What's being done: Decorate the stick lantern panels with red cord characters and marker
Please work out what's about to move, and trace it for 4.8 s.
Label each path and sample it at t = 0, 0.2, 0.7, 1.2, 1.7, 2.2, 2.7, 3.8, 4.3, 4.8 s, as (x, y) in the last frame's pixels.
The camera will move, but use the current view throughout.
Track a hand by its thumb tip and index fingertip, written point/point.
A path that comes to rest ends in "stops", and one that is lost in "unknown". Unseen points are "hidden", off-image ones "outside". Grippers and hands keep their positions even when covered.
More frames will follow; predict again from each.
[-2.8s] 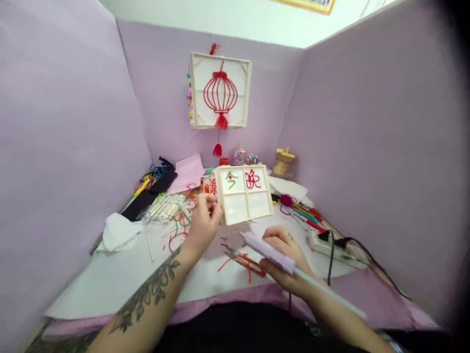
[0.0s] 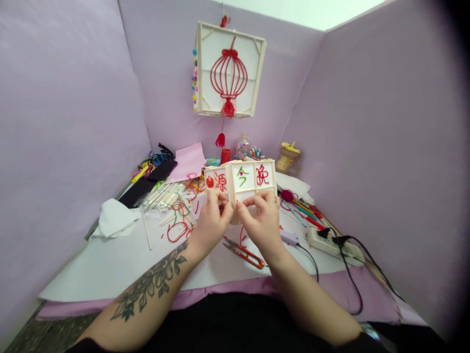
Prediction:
length of red cord: (242, 227) (242, 224) (243, 223) (242, 222) (242, 222) (241, 222) (247, 216) (242, 209) stops
right hand: (240, 204)/(242, 208) (247, 201)/(244, 207) (247, 202)/(238, 202) (248, 212)/(240, 208) (245, 210)/(237, 207) (245, 236)/(250, 232) (253, 221)/(249, 222) (244, 209)/(243, 210) (244, 205)/(243, 208) (244, 206)/(249, 207)

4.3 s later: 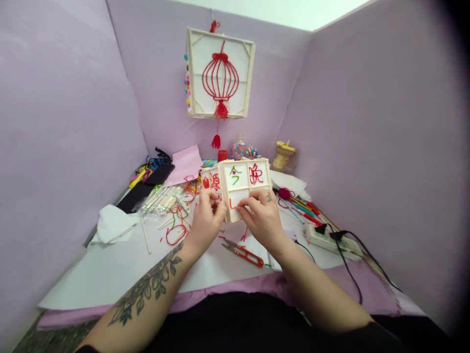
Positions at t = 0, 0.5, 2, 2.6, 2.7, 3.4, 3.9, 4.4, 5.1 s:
right hand: (240, 206)/(240, 208) (240, 206)/(244, 207) (242, 207)/(245, 211) (242, 199)/(240, 204) (241, 199)/(238, 203) (248, 206)/(241, 205) (245, 203)/(238, 201) (249, 204)/(249, 200) (232, 206)/(232, 207)

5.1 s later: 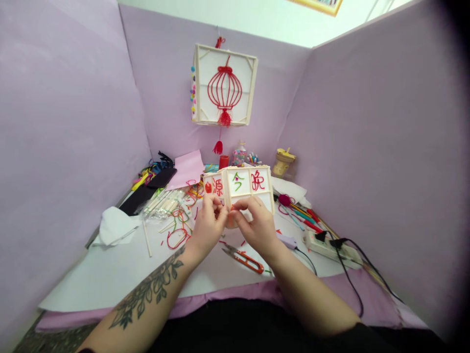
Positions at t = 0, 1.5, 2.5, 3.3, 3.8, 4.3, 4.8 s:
orange thread snips: (244, 259) (244, 259) (244, 259) (244, 259) (239, 257) (256, 234) (250, 233)
right hand: (235, 210)/(234, 211) (248, 210)/(239, 205) (244, 211)/(235, 207) (278, 208)/(283, 198) (244, 268)/(241, 258) (258, 236)/(250, 232) (247, 222)/(237, 231)

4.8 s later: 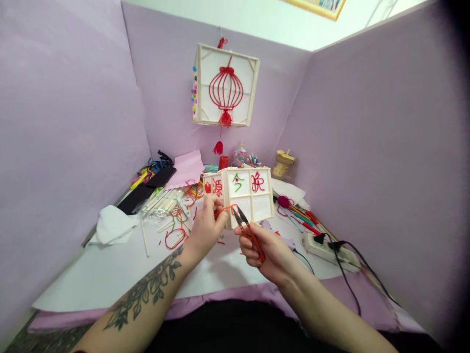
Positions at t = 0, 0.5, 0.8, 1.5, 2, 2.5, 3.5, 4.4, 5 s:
orange thread snips: (249, 233) (247, 232) (247, 234) (248, 234) (251, 243) (235, 257) (233, 257) (255, 236) (254, 225)
length of red cord: (229, 207) (229, 209) (229, 210) (233, 217) (233, 216) (233, 216) (231, 215) (233, 221) (236, 225)
left hand: (223, 211)/(220, 208) (225, 212)/(222, 210) (226, 213)/(223, 210) (226, 212)/(224, 211) (224, 209)/(220, 208) (224, 209)/(219, 207) (225, 209)/(220, 208) (227, 213)/(224, 213) (230, 218)/(227, 217)
right hand: (246, 222)/(235, 231) (243, 220)/(237, 231) (241, 220)/(239, 232) (241, 222)/(241, 231) (249, 236)/(239, 250) (242, 233)/(242, 229) (238, 265)/(235, 259) (259, 233)/(250, 241) (254, 221)/(251, 235)

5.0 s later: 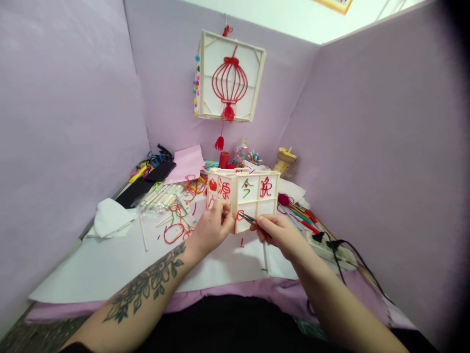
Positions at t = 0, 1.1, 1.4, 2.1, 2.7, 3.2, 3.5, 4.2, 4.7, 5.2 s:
orange thread snips: (255, 223) (255, 220) (255, 220) (255, 221) (262, 220) (236, 264) stops
length of red cord: (236, 222) (238, 221) (237, 222) (237, 221) (236, 220) (233, 215) (235, 220) (225, 249) stops
left hand: (230, 214)/(228, 213) (231, 215)/(229, 213) (231, 215)/(229, 214) (231, 215)/(228, 214) (231, 213)/(227, 212) (228, 207)/(222, 205) stops
right hand: (255, 218)/(251, 232) (251, 215)/(251, 229) (251, 215)/(251, 228) (252, 215)/(251, 228) (259, 219)/(255, 226) (237, 242)/(239, 239) (232, 224)/(239, 225) (241, 244)/(238, 242) (240, 222)/(239, 218) (246, 225)/(245, 222)

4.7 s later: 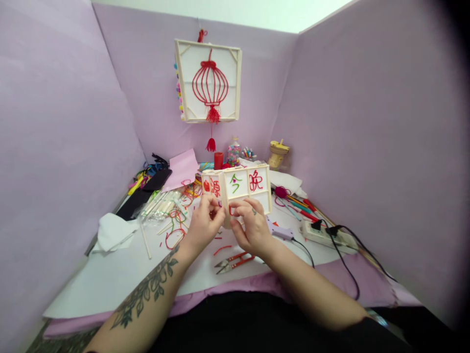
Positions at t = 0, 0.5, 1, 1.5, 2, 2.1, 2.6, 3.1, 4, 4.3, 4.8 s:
length of red cord: (222, 249) (222, 249) (222, 249) (222, 249) (222, 249) (222, 249) (222, 249) (222, 249) (218, 250) (276, 213) hidden
left hand: (223, 210)/(217, 208) (224, 211)/(218, 208) (223, 209)/(217, 208) (222, 209)/(216, 207) (223, 209)/(217, 208) (223, 209)/(216, 208) (219, 207)/(213, 205) (218, 202)/(206, 194) (221, 204)/(209, 200) (216, 201)/(204, 196) (214, 201)/(210, 184)
right hand: (234, 222)/(232, 218) (240, 223)/(238, 221) (247, 225)/(246, 225) (241, 232)/(237, 232) (245, 228)/(241, 226) (246, 227)/(242, 224) (264, 223)/(267, 215) (263, 200)/(262, 199) (226, 245)/(225, 249) (272, 221)/(272, 226) (265, 187)/(264, 195)

